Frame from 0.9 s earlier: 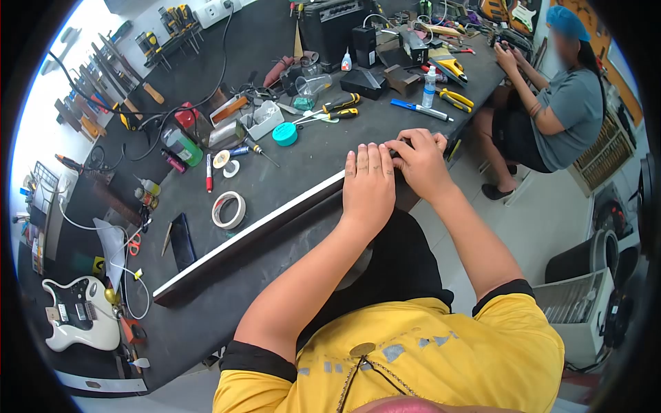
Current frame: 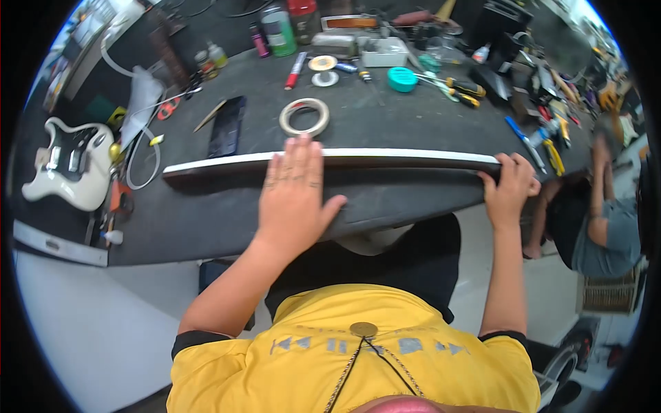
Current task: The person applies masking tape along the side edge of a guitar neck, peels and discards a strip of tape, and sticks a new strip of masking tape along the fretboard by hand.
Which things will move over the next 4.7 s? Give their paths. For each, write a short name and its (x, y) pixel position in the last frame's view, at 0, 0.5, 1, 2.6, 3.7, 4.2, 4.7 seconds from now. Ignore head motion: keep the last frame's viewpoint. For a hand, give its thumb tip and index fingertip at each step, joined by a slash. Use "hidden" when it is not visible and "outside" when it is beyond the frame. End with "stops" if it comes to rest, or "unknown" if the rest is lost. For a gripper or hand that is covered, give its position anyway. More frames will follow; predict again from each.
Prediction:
guitar neck with dark fretboard: (346, 160) (325, 160) (314, 162) (338, 168) (110, 154) (254, 222) (280, 200)
left hand: (338, 198)/(314, 143) (199, 177)/(173, 160) (259, 184)/(206, 154) (403, 211)/(389, 146) unknown
right hand: (483, 173)/(499, 157) (488, 171)/(503, 157) (490, 171)/(506, 158) (485, 174)/(502, 165) (438, 180)/(448, 49) (437, 252)/(425, 180) (433, 215)/(430, 169)

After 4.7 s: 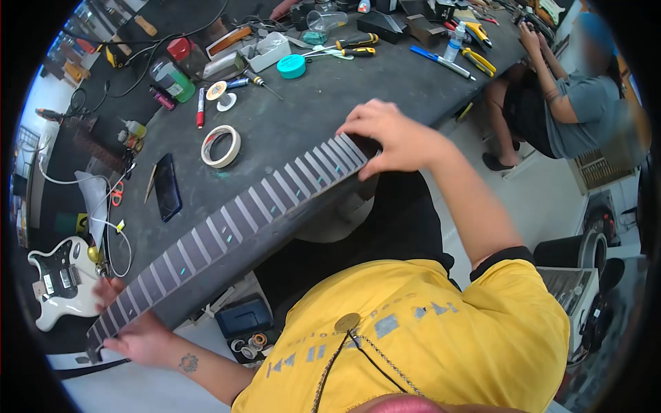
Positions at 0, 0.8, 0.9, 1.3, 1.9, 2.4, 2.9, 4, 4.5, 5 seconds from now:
guitar neck with dark fretboard: (232, 227) (253, 182) (251, 182) (263, 165) (265, 161) (265, 159) (231, 177) stops
thin masking tape roll: (220, 145) (220, 145) (220, 145) (220, 145) (218, 142) (167, 120) (165, 127) stops
wider masking tape roll: (222, 149) (222, 149) (222, 149) (222, 149) (222, 149) (222, 149) (236, 142) (241, 221) (231, 224) (234, 220)
left hand: (101, 334)/(96, 294) (176, 241)/(182, 225) (179, 235)/(186, 220) (209, 207)/(221, 191) (213, 170)/(213, 162) (171, 131)/(168, 120) (218, 181)/(218, 165) (241, 260)/(231, 249) (232, 263)/(226, 252) (241, 258)/(230, 252)
right hand: (367, 174)/(342, 134) (401, 103)/(385, 73) (402, 97)/(389, 69) (412, 82)/(415, 61) (417, 82)/(419, 68) (419, 79)/(420, 66) (403, 86)/(405, 76) (250, 215)/(245, 210) (244, 232)/(236, 217) (251, 223)/(247, 214)

